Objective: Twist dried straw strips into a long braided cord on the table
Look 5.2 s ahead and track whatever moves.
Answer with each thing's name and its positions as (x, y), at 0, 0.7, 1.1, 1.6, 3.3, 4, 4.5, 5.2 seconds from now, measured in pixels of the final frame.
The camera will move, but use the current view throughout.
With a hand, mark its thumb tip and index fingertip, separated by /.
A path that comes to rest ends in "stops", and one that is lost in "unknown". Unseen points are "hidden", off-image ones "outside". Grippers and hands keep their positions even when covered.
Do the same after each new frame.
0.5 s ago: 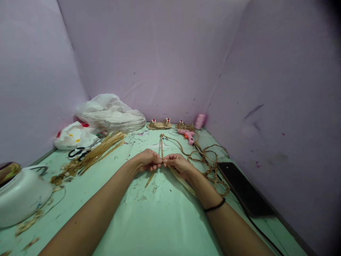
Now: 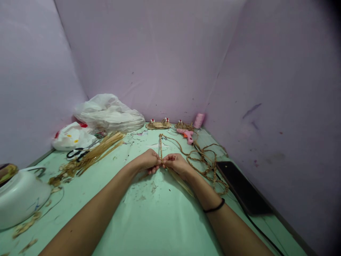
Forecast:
single dried straw strip: hidden hidden hidden hidden (141, 134) (168, 150) (164, 149) (121, 144)
right hand: (162, 163)/(163, 164) (164, 162)/(166, 163) (164, 162)/(166, 163) (164, 164)/(164, 165) (137, 124)/(138, 126) (187, 148)/(184, 147) (176, 150)/(175, 149) (138, 135)/(138, 125)

